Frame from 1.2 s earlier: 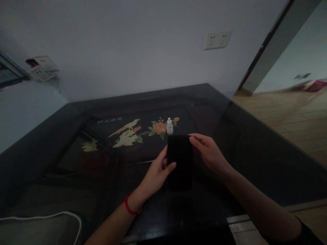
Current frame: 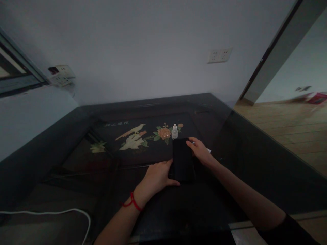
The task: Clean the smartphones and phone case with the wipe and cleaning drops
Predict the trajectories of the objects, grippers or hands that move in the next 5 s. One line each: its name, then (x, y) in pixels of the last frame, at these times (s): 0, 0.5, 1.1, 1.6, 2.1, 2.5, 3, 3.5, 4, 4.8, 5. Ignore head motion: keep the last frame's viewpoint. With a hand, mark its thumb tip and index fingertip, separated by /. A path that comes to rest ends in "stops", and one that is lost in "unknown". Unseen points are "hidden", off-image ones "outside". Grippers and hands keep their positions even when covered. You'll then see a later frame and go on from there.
white wipe: (208, 150) (208, 150) (199, 149) (197, 155) stops
left hand: (179, 185)/(175, 162) (177, 184)/(172, 161) (175, 181)/(169, 159) (176, 182)/(168, 157) (169, 158)/(169, 156) (168, 158)/(170, 156) (168, 155)/(165, 164) (172, 159)/(167, 167) (166, 151)/(167, 157) (168, 155)/(165, 145) (169, 158)/(166, 146)
right hand: (186, 141)/(185, 142) (182, 142)/(182, 143) (196, 142)/(196, 134) (191, 151)/(189, 146) (179, 137)/(178, 133) (176, 137)/(177, 133) (199, 138)/(205, 145) (197, 145)/(202, 150) (192, 149)/(193, 152) (189, 150)/(186, 150) (190, 150)/(186, 150)

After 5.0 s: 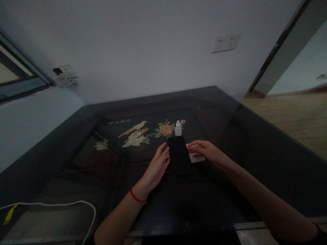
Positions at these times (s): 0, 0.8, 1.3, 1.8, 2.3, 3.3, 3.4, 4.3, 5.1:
left hand: (169, 156)/(166, 143) (171, 155)/(168, 144) (171, 156)/(167, 144) (169, 161)/(170, 147) (169, 161)/(169, 146) (172, 157)/(172, 151) (171, 157)/(172, 150) (169, 150)/(169, 141) (167, 153)/(170, 143)
right hand: (191, 148)/(188, 148) (191, 148)/(188, 146) (191, 148)/(187, 147) (190, 148)/(187, 148) (191, 148)/(187, 150) (189, 149)/(186, 146) (190, 148)/(186, 145) (192, 141)/(188, 140) (195, 145)/(189, 145)

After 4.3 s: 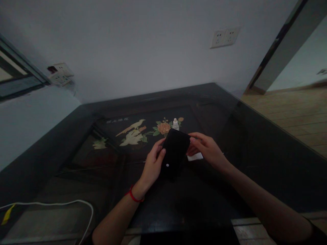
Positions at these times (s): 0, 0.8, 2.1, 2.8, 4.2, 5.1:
black smartphone: (173, 151) (173, 153) (176, 155) (176, 156) (172, 162) (175, 166)
black phone case: (173, 152) (172, 153) (176, 155) (176, 156) (172, 162) (174, 166)
left hand: (165, 148)/(166, 140) (164, 151)/(167, 141) (167, 154)/(171, 143) (167, 154)/(171, 144) (164, 149)/(163, 157) (169, 153)/(170, 160)
right hand: (188, 139)/(185, 138) (192, 143)/(186, 143) (195, 151)/(191, 150) (197, 153)/(191, 154) (190, 146)/(192, 153) (188, 150)/(183, 149)

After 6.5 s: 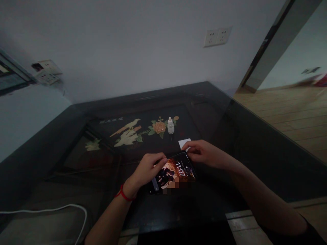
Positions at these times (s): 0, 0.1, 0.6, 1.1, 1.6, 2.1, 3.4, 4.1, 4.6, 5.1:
black smartphone: (173, 173) (173, 171) (172, 159) (173, 163) (175, 152) (177, 152) (177, 154) (174, 160) stops
black phone case: (172, 172) (172, 171) (172, 160) (173, 163) (171, 154) (173, 154) (152, 153) (152, 158) stops
left hand: (168, 159)/(163, 167) (168, 157)/(166, 165) (165, 148)/(167, 154) (163, 150)/(183, 155) (174, 163)/(170, 139) (175, 165)/(171, 141) (153, 145)/(152, 136) (152, 153)/(142, 140) (152, 153)/(143, 141) (151, 151)/(141, 139)
right hand: (186, 157)/(183, 156) (185, 154)/(181, 153) (185, 136)/(177, 135) (184, 139)/(176, 134) (176, 154)/(179, 141) (178, 154)/(182, 144) (172, 139)/(174, 130) (160, 144)/(168, 135) (161, 144)/(168, 134) (158, 141)/(164, 138)

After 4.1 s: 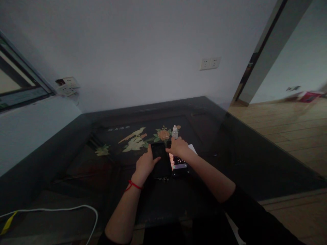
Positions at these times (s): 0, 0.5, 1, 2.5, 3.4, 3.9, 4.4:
black phone case: (160, 160) (161, 161) (160, 161) (164, 166) stops
small white bottle cap: (175, 127) (175, 127) (175, 127) (173, 127) (174, 128) (179, 119) (193, 140)
left hand: (159, 157)/(150, 146) (159, 157)/(151, 146) (158, 155)/(149, 145) (175, 136)/(172, 134) stops
right hand: (166, 149)/(173, 141) (167, 149)/(172, 140) (165, 146)/(169, 144) (173, 128)/(170, 127) (173, 126)/(172, 128) (179, 115)/(178, 115) (192, 138)/(191, 139)

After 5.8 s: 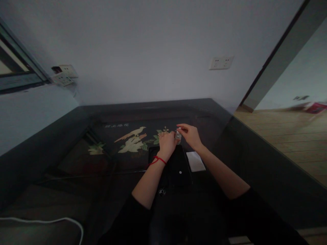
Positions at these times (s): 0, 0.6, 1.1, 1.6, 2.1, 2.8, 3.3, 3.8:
black phone case: (164, 177) (164, 177) (164, 177) (160, 168) (160, 161) (183, 182) (181, 181) (177, 183)
white wipe: (196, 161) (196, 161) (195, 161) (195, 155) (197, 148) (182, 153) (184, 155) (182, 171)
small dropper bottle: (178, 137) (178, 137) (185, 136) stops
small white bottle cap: (178, 130) (179, 130) (186, 129) stops
left hand: (178, 140)/(175, 137) (179, 139)/(176, 136) (180, 142)/(179, 131) (153, 159)/(146, 156) (150, 149)/(153, 147) (174, 160)/(188, 166) (172, 160)/(187, 166) (171, 161)/(185, 168)
right hand: (178, 129)/(176, 127) (181, 130)/(183, 127) (193, 161)/(200, 157) (193, 156)/(193, 150) (196, 146)/(194, 143) (188, 160)/(177, 153) (188, 159)/(177, 155) (185, 174)/(173, 171)

